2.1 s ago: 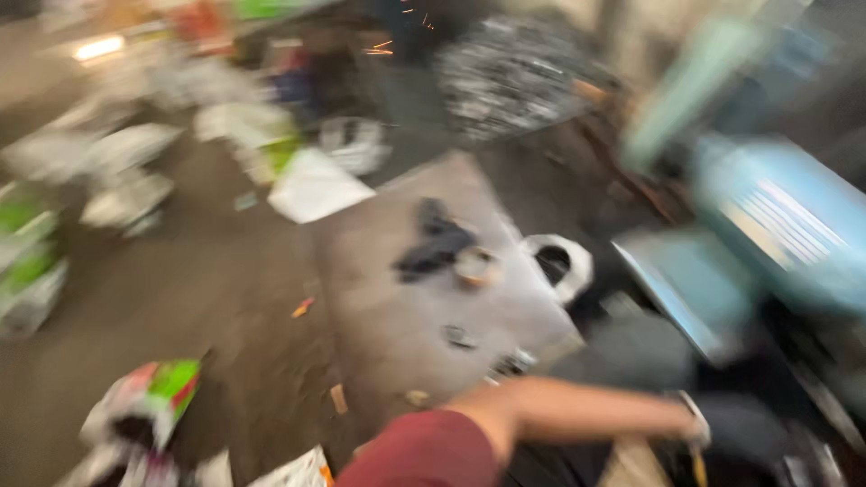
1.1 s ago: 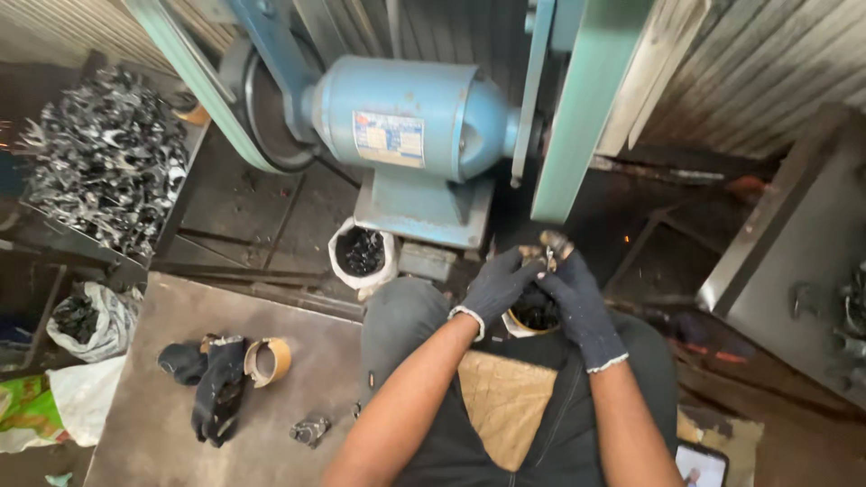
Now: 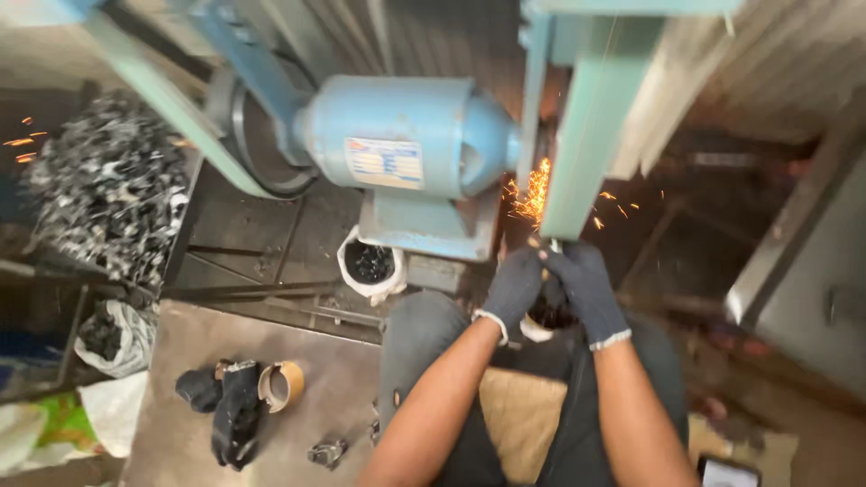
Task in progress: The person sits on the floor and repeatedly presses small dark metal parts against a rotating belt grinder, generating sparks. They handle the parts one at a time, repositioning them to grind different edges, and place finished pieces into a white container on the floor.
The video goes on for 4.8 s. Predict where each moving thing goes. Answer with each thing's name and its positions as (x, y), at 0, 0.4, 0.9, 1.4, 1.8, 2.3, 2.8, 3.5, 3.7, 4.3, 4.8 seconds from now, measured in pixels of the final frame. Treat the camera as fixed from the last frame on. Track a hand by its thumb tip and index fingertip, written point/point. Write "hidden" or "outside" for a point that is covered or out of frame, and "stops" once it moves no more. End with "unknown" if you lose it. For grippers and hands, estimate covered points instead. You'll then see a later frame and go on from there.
small dark forked metal part: (553, 246) (564, 258) (583, 258) (574, 245) hidden hidden hidden hidden hidden hidden hidden
small dark forked metal part: hidden hidden hidden hidden hidden (834, 303) (733, 303) (593, 304) (574, 266) (564, 247) (556, 253)
left hand: (543, 253)/(549, 256) (553, 267)/(548, 266) (557, 265)/(550, 274) (558, 265)/(568, 254) (587, 371)/(607, 349) (602, 354)/(605, 340) (578, 329)/(581, 296) (581, 321)/(580, 281) (550, 289)/(542, 267) (557, 248)/(549, 262) (547, 258)/(533, 269)
right hand: (545, 256)/(540, 242) (564, 274)/(566, 248) (577, 265)/(582, 247) (595, 239)/(595, 225) (856, 270)/outside (812, 291)/(843, 293) (794, 267)/(788, 234) (595, 311)/(590, 297) (574, 282)/(563, 273) (573, 250)/(577, 249) (565, 266)/(563, 257)

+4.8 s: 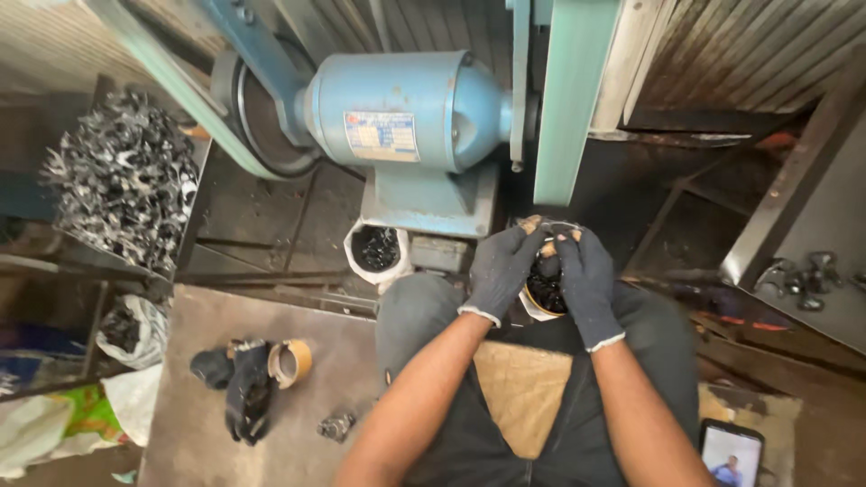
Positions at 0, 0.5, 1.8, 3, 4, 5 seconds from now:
small dark forked metal part: (556, 229) (603, 227) (574, 218) (565, 226) (547, 242) (556, 233)
left hand: (547, 232)/(533, 245) (583, 235)/(564, 247) (564, 228)/(557, 233) (553, 229)/(544, 238) (542, 244)/(539, 243) (547, 237)/(546, 231)
right hand: (565, 241)/(563, 233) (602, 237)/(603, 223) (580, 229)/(580, 224) (576, 226)/(573, 225) (547, 263)/(539, 232) (551, 255)/(550, 217)

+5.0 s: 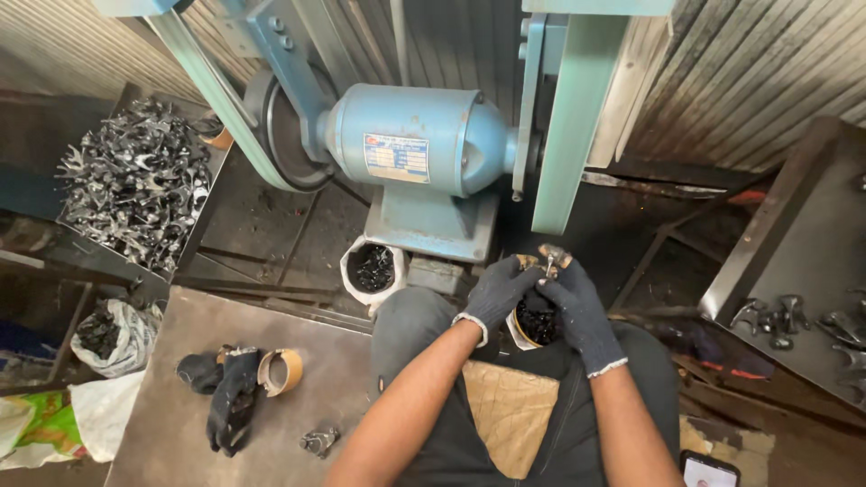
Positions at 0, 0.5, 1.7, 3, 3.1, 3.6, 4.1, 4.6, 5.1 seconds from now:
small dark forked metal part: (549, 264) (550, 260) (575, 261) hidden hidden hidden hidden hidden hidden
small dark forked metal part: hidden hidden hidden hidden (582, 306) (546, 296) (530, 266) (575, 254) (546, 255)
left hand: (541, 266)/(540, 261) (543, 258)/(532, 268) (553, 266)/(544, 275) (577, 344)/(606, 330) (566, 323)/(576, 307) (542, 311)/(537, 299) (522, 261)/(508, 264) (562, 255)/(555, 263) (534, 258)/(523, 270)
right hand: (544, 283)/(544, 248) (542, 281)/(540, 250) (574, 264)/(584, 243) (687, 315)/(699, 298) (576, 309)/(578, 297) (541, 303)/(552, 300) (536, 266)/(535, 262) (581, 262)/(579, 254) (554, 260)/(550, 255)

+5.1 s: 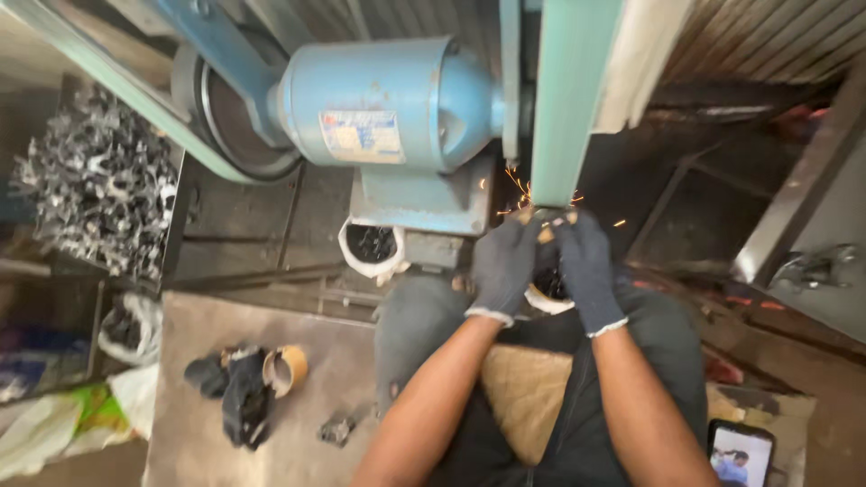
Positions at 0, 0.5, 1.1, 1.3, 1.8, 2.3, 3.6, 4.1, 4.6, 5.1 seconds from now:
small dark forked metal part: (551, 216) (597, 230) (550, 220) (549, 222) (574, 211) (545, 232) (595, 195) (574, 213) (549, 235) (561, 213)
left hand: (537, 222)/(526, 235) (583, 245)/(563, 243) (540, 220)/(539, 225) (536, 220)/(531, 233) (564, 212)/(556, 218) (525, 235)/(515, 226) (590, 218)/(588, 208) (519, 230)/(514, 222) (547, 236)/(555, 240) (548, 219)/(554, 226)
right hand: (560, 221)/(555, 215) (602, 237)/(604, 219) (567, 221)/(566, 211) (560, 225)/(556, 225) (581, 217)/(579, 213) (558, 237)/(551, 234) (612, 206)/(607, 198) (480, 259)/(477, 227) (543, 259)/(534, 229) (553, 230)/(543, 209)

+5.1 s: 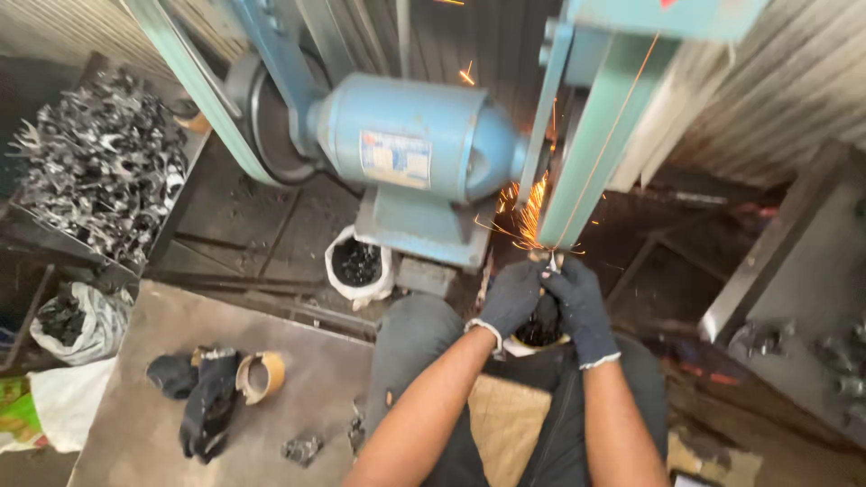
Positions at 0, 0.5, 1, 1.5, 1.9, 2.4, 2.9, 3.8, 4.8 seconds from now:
small dark forked metal part: (552, 261) (550, 260) (544, 290) (548, 261) (565, 272) (581, 249) hidden hidden hidden
small dark forked metal part: hidden hidden hidden hidden hidden hidden hidden (567, 306) (540, 266)
left hand: (539, 265)/(543, 272) (533, 268)/(518, 272) (538, 287)/(541, 295) (534, 265)/(544, 263) (549, 282)/(540, 291) (568, 278)/(564, 279) (547, 327)/(539, 318) (554, 304)/(564, 285) (526, 266)/(515, 283)
right hand: (543, 275)/(536, 255) (536, 272)/(536, 259) (537, 313)/(535, 275) (538, 274)/(534, 252) (564, 282)/(565, 259) (582, 240)/(587, 229) (783, 313)/(830, 325) (581, 321)/(591, 298) (554, 273)/(552, 265)

